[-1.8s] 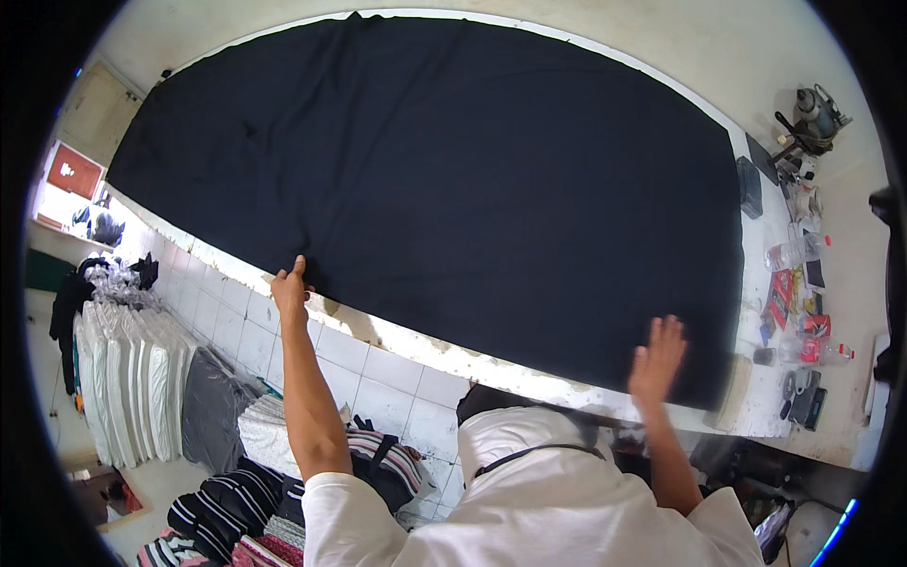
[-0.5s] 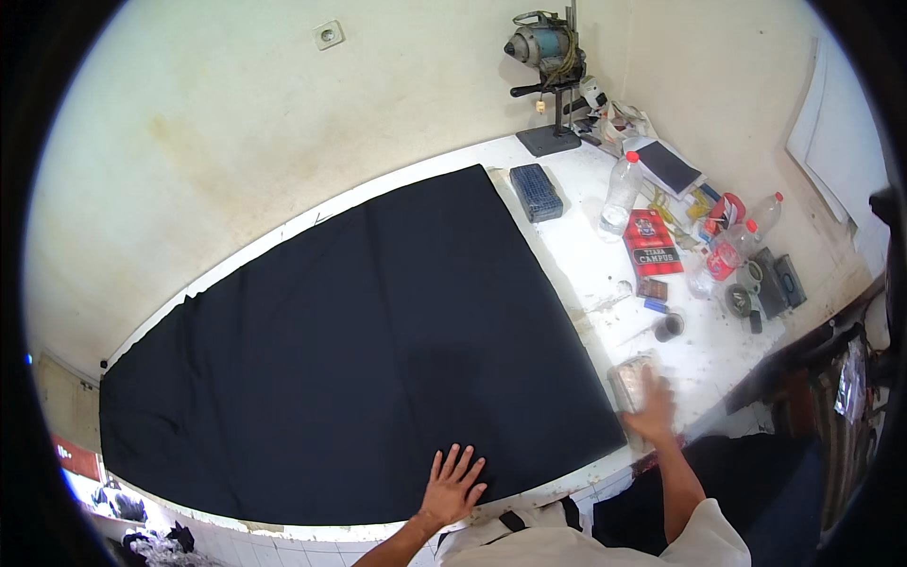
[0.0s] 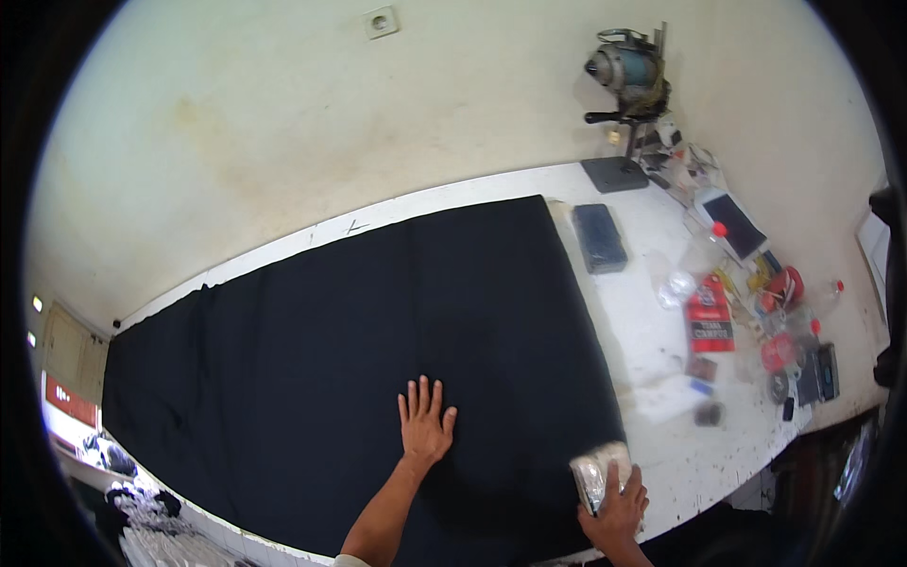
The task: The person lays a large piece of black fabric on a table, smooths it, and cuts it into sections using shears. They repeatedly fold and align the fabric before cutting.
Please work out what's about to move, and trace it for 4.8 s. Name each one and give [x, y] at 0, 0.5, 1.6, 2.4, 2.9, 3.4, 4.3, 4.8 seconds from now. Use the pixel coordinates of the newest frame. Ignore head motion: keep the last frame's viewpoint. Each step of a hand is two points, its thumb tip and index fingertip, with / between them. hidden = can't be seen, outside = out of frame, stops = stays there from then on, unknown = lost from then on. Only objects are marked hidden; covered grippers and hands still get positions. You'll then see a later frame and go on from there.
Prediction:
large black fabric: [368, 397] [411, 351] [436, 333] [344, 384] stops
dark blue block weight: [599, 237] [599, 237] [599, 237] [597, 235] [532, 209] [522, 223] hidden hidden
left hand: [455, 410]/[437, 384] [376, 270]/[375, 255] [386, 238]/[378, 229] [592, 359]/[586, 327] [531, 394]/[533, 374] [374, 529]/[350, 515] outside [228, 560]/[232, 560]
right hand: [585, 510]/[617, 465] [540, 217]/[532, 208] [510, 216]/[508, 200] [592, 262]/[616, 234] [521, 236]/[541, 212] [550, 321]/[577, 309] [182, 487]/[180, 478] [143, 459]/[147, 458]

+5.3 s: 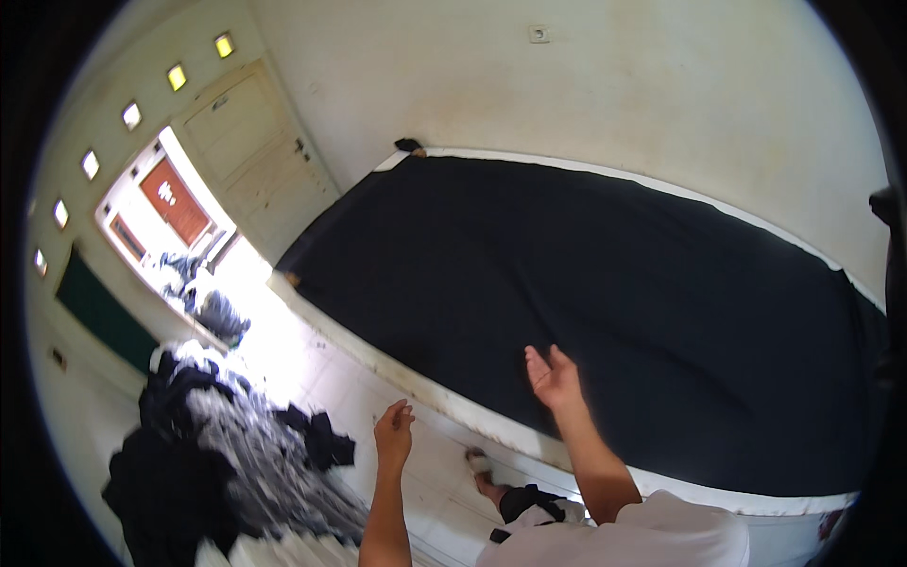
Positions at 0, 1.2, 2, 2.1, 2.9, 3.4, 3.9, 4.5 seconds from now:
large black fabric: [581, 305] [553, 267] [514, 219] [507, 217] [493, 239] [502, 244] [509, 252] [489, 238]
left hand: [407, 410]/[406, 402] [453, 201]/[459, 188] [451, 63]/[451, 62] [439, 76]/[439, 75] [443, 123]/[443, 124] [443, 144]/[442, 146] [420, 238]/[435, 227] [348, 265]/[358, 249]
right hand: [554, 345]/[541, 349] [441, 389]/[449, 395] [323, 225]/[364, 249] [305, 260]/[335, 282] [351, 322]/[360, 334] [352, 351]/[355, 355] [399, 352]/[409, 365] [406, 319]/[411, 327]

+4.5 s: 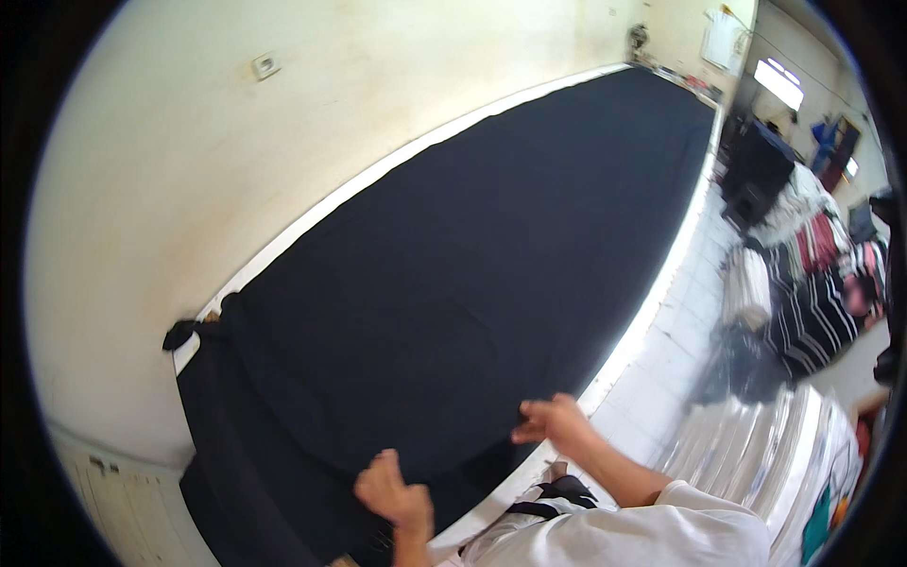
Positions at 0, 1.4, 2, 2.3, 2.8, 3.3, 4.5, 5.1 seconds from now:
large black fabric: [446, 276] [457, 315] [448, 318] [461, 299] [538, 218] [572, 194] [631, 141] [641, 126]
left hand: [402, 476]/[388, 449] [411, 540]/[412, 532] [410, 549]/[415, 546] [419, 544]/[418, 542] [517, 343]/[489, 334] [576, 284]/[553, 278] [662, 188]/[649, 179] [695, 178]/[686, 169]
right hand: [526, 401]/[524, 404] [636, 274]/[638, 278] [618, 309]/[619, 315] [616, 317]/[617, 320] [649, 259]/[650, 263] [667, 226]/[666, 233] [690, 161]/[690, 168] [698, 158]/[697, 164]

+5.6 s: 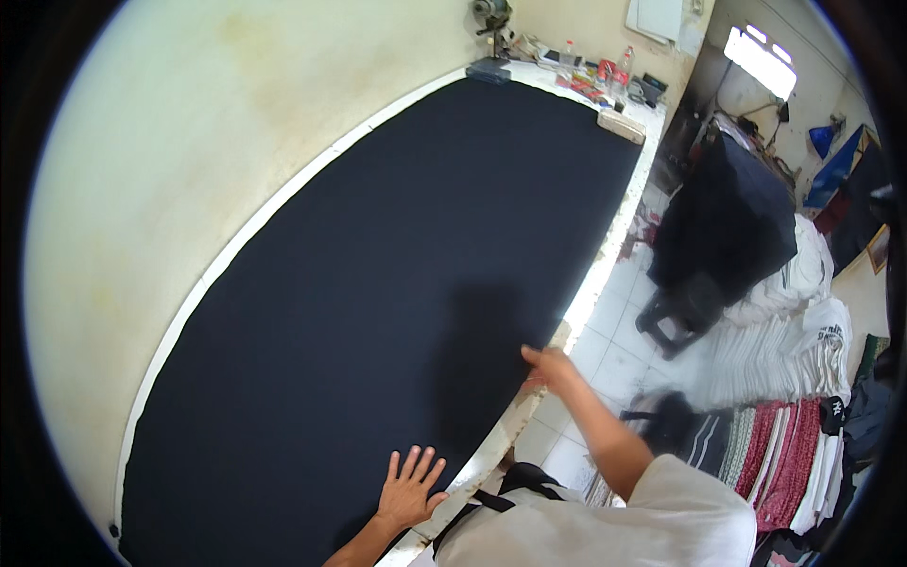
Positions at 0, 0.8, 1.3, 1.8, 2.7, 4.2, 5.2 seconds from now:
large black fabric: [390, 291] [399, 291] [326, 367] [326, 367] [326, 367] hidden hidden
left hand: [448, 488]/[443, 456] [518, 411]/[510, 382] [380, 506]/[349, 509] [368, 559]/[339, 561] outside unknown
right hand: [521, 345]/[529, 351] [598, 220]/[620, 217] [560, 251]/[569, 234] [468, 322]/[484, 303] outside unknown

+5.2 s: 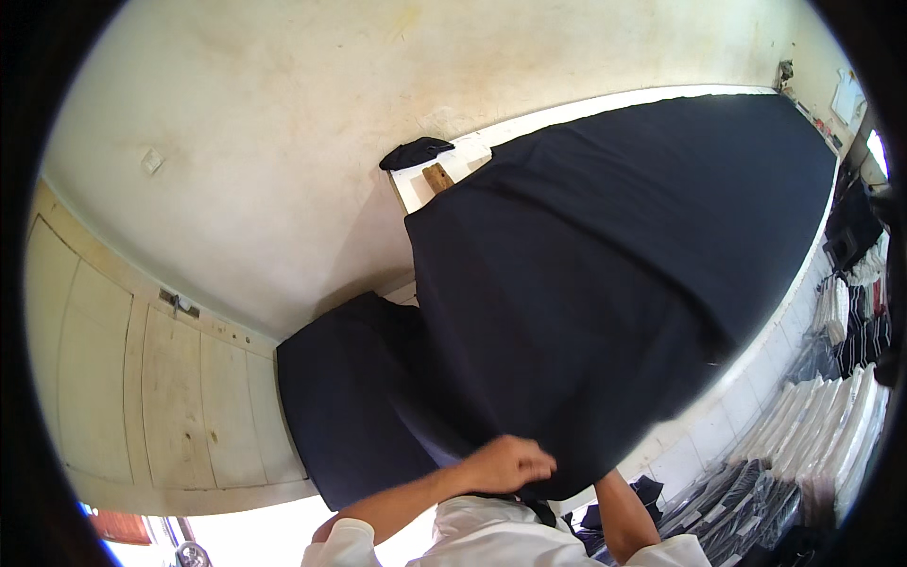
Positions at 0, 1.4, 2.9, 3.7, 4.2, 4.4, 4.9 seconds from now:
large black fabric: [595, 269] [614, 262] [642, 258] [632, 253] [645, 255] [641, 242] [657, 236]
left hand: [547, 471]/[550, 467] [420, 188]/[416, 195] [582, 363]/[567, 333] [608, 445]/[606, 437] [599, 380]/[588, 368] [561, 378]/[540, 362] [542, 389]/[518, 377]
right hand: [597, 413]/[596, 409] [592, 497]/[589, 502] [640, 412]/[633, 426] [717, 335]/[710, 342] [744, 307]/[740, 314] [740, 312]/[738, 321] [774, 272]/[770, 283]

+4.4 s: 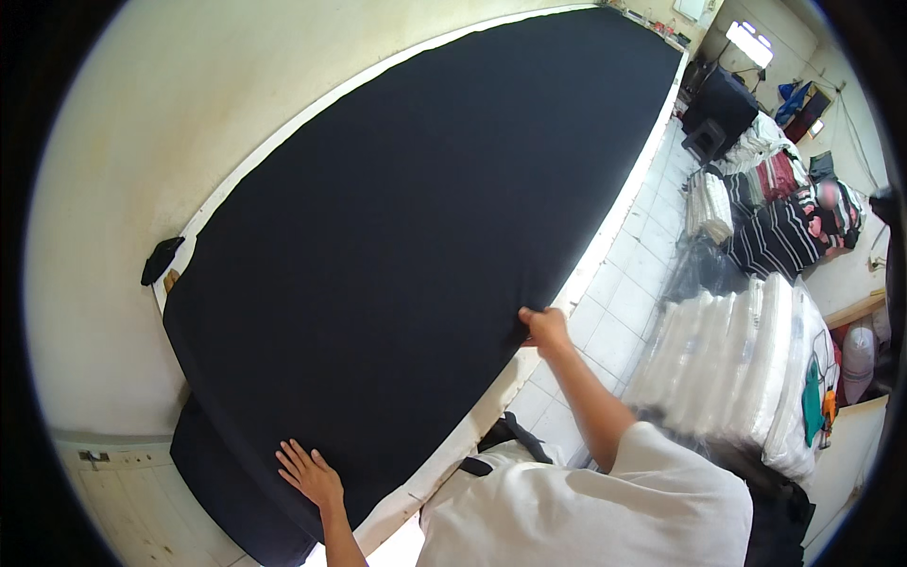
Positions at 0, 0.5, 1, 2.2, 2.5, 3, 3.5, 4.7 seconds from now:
large black fabric: [404, 241] [425, 224] [437, 198] [351, 303] [351, 303] [365, 299] [344, 314] [344, 328]
left hand: [311, 450]/[290, 441] [300, 464]/[280, 458] [440, 387]/[420, 362] [401, 499]/[368, 473] [397, 498]/[387, 487] [394, 502]/[392, 498] [404, 481]/[401, 476] [406, 476]/[398, 462]
right hand: [522, 303]/[529, 311] [578, 226]/[578, 239] [604, 189]/[608, 199] [534, 261]/[548, 240] [474, 351]/[477, 320] [454, 428]/[455, 427] [482, 402]/[482, 388] [497, 541]/[505, 524]

